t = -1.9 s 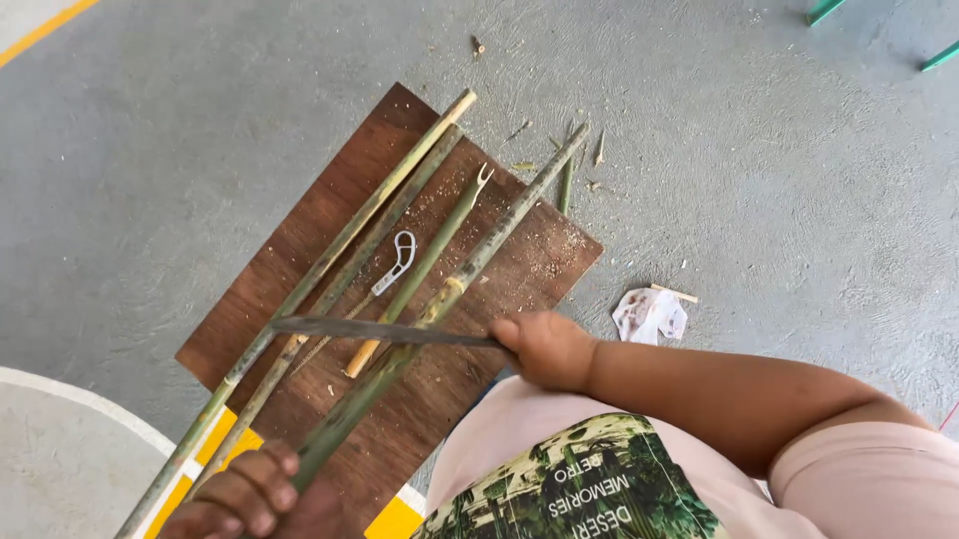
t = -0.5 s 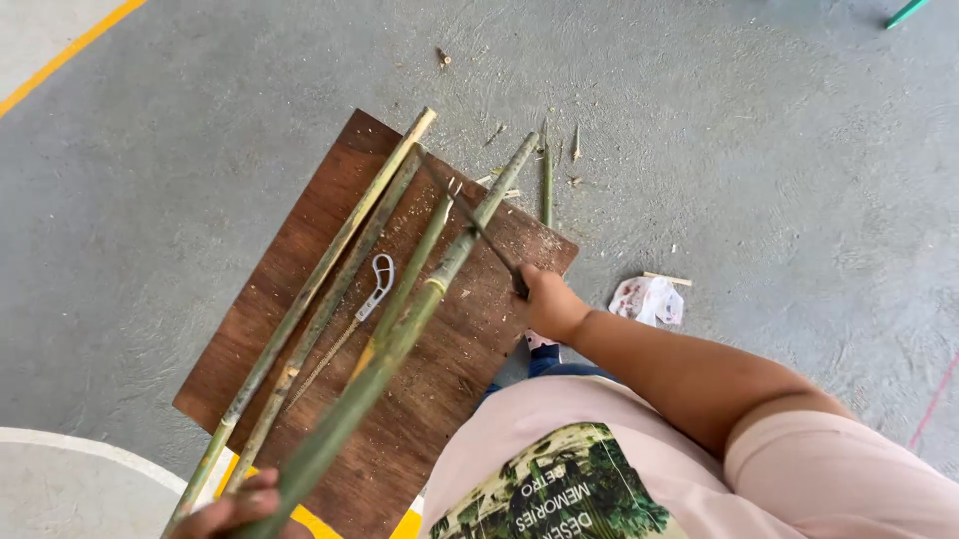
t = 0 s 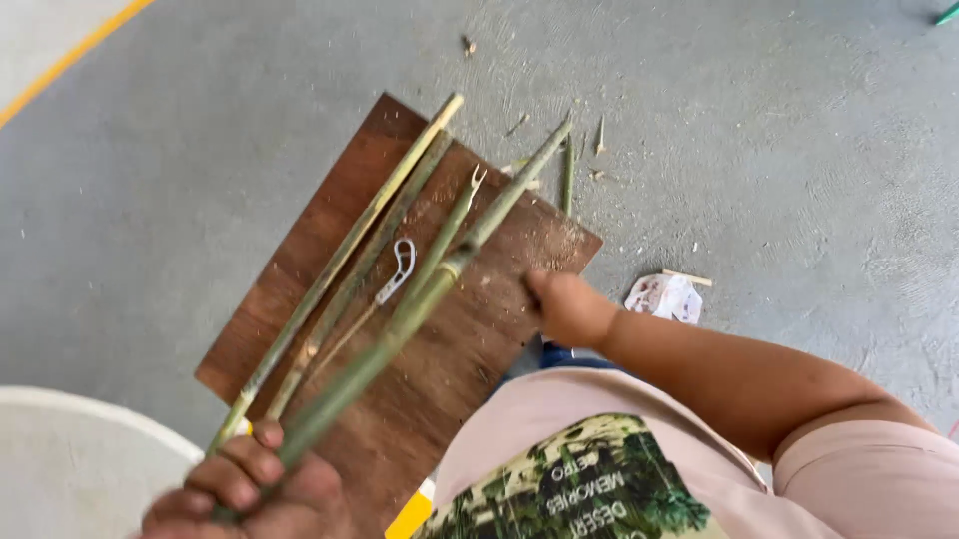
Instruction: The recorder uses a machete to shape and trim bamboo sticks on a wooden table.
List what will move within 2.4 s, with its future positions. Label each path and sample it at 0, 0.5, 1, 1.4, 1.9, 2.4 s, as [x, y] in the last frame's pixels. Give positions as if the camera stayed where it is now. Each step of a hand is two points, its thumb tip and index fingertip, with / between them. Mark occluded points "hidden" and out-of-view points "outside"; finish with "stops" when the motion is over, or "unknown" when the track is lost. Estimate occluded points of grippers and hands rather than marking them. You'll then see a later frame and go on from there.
machete: [470, 253] [425, 318] [449, 271] [436, 300] [519, 208] [516, 195]
long thick green bamboo pole: [400, 329] [376, 342] [393, 324] [405, 315] [419, 319] [402, 313]
left hand: [172, 521]/[224, 495] [183, 497]/[196, 492] [168, 493]/[196, 491] [220, 480]/[166, 483] [236, 496]/[240, 470] [187, 494]/[227, 465]
right hand: [531, 301]/[533, 291] [512, 337]/[513, 326] [527, 316]/[522, 302] [526, 316]/[528, 304] [559, 287]/[560, 272] [562, 275]/[553, 260]

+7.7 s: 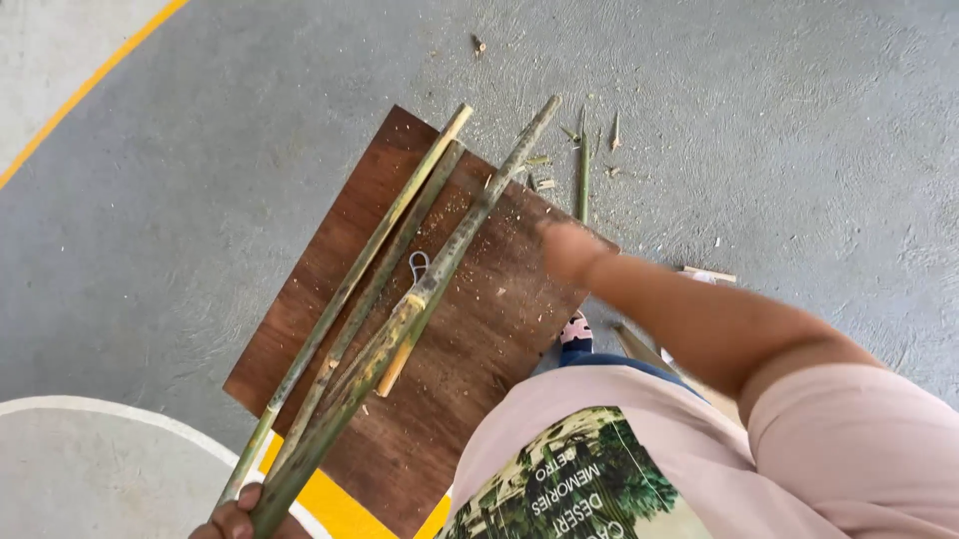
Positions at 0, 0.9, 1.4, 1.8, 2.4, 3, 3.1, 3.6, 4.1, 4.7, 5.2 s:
machete: [496, 195] [473, 221] [458, 238] [543, 166] [527, 204] [447, 271] [416, 291] [506, 192] [449, 247] [456, 275] [503, 233]
long thick green bamboo pole: [384, 347] [392, 349] [386, 351] [384, 346] [375, 345] [384, 338] [385, 336] [369, 342] [363, 343] [370, 367] [411, 377]
left hand: [206, 531]/outside outside/[252, 531] outside/[238, 527] outside outside outside outside outside outside outside outside
right hand: [553, 258]/[542, 242] [522, 286]/[517, 274] [521, 288]/[517, 278] [550, 234]/[558, 228] [560, 265]/[565, 252] [521, 314]/[522, 303] [516, 319]/[511, 308] [536, 264]/[537, 254] [519, 299]/[518, 283] [522, 309]/[519, 296] [554, 282]/[548, 275]

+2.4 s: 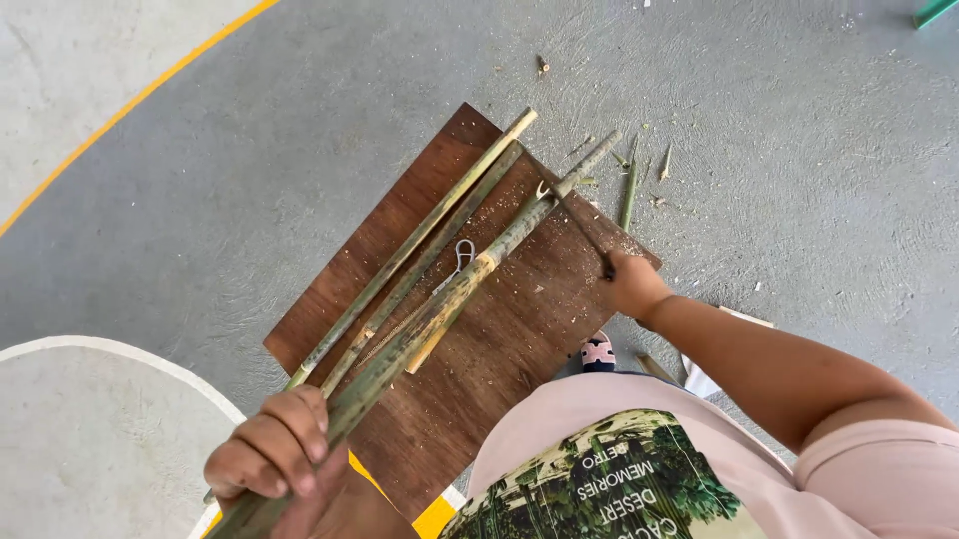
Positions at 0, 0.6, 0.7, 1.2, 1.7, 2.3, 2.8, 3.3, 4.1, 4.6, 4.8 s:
machete: [574, 219] [491, 270] [459, 285] [556, 204] [496, 248] [499, 276] [549, 242] [524, 253] [525, 260] [465, 315] [560, 231]
long thick green bamboo pole: [429, 319] [438, 314] [439, 314] [421, 317] [418, 315] [421, 337] [458, 352] [479, 374] [418, 360] [392, 362] [396, 359]
left hand: [236, 524]/[287, 489] [223, 525]/[260, 493] [225, 516]/[266, 497] [207, 512]/[236, 490] [234, 500]/[222, 487] [236, 519]/[285, 488] outside outside outside/[247, 526] outside/[216, 518] [141, 529]/[209, 518]
right hand: [598, 281]/[604, 270] [557, 321]/[559, 311] [552, 325]/[548, 314] [576, 277]/[578, 268] [557, 306]/[557, 291] [558, 317]/[557, 304] [593, 295]/[587, 288] [578, 321]/[583, 312] [569, 310]/[564, 297] [550, 339]/[547, 326] [587, 293]/[587, 286]

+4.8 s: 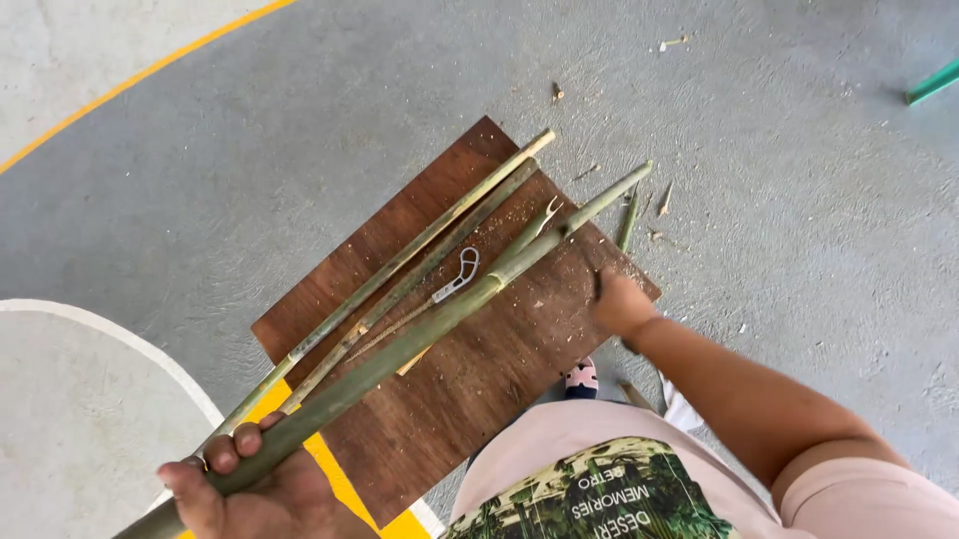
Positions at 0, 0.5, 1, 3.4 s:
machete: [569, 237] [509, 269] [469, 291] [561, 289]
long thick green bamboo pole: [420, 335] [414, 333] [413, 342] [455, 350]
left hand: [140, 483]/[208, 480] [147, 500]/[206, 479] [137, 499]/[192, 479] [341, 413]/[309, 417]
right hand: [590, 300]/[590, 293] [562, 326]/[563, 315] [546, 331]/[545, 318] [600, 337]/[601, 325]

